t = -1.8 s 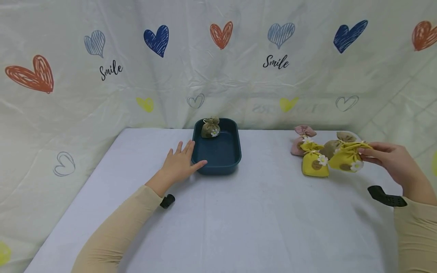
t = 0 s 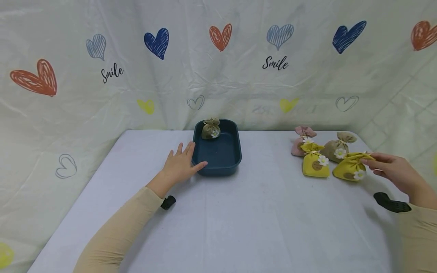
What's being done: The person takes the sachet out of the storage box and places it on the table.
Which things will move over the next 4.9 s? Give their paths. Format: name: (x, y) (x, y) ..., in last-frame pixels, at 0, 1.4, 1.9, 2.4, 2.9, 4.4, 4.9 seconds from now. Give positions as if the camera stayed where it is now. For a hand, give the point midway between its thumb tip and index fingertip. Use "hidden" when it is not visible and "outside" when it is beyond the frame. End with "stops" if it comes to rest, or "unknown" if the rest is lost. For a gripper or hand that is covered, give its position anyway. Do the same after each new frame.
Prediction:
right hand: (367, 160) (376, 140) (349, 133) (318, 127) (291, 127) (234, 122) (228, 121)

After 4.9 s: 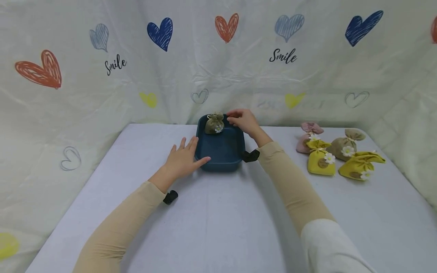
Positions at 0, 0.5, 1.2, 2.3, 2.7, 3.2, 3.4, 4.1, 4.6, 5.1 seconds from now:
right hand: (233, 116) (229, 112) (227, 112) (223, 120) (223, 121) (224, 119) (225, 119) (226, 117) (228, 115) (231, 118)

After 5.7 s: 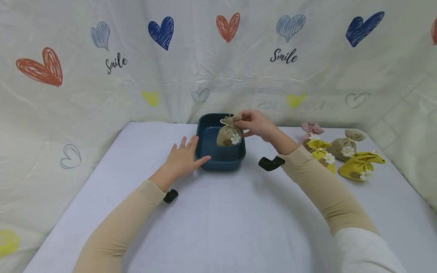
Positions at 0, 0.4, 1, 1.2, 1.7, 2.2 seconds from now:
beige sachet with white flower: (229, 133) (240, 135) (273, 137) (284, 136) (314, 134) (342, 138)
right hand: (240, 123) (251, 125) (285, 125) (298, 124) (331, 121) (363, 120)

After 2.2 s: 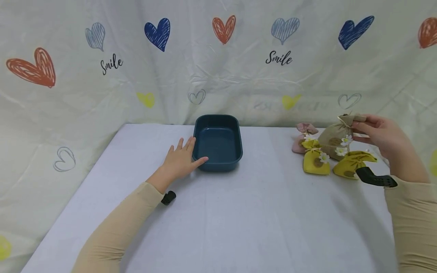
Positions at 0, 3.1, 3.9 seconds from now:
beige sachet with white flower: (336, 138) hidden (382, 164)

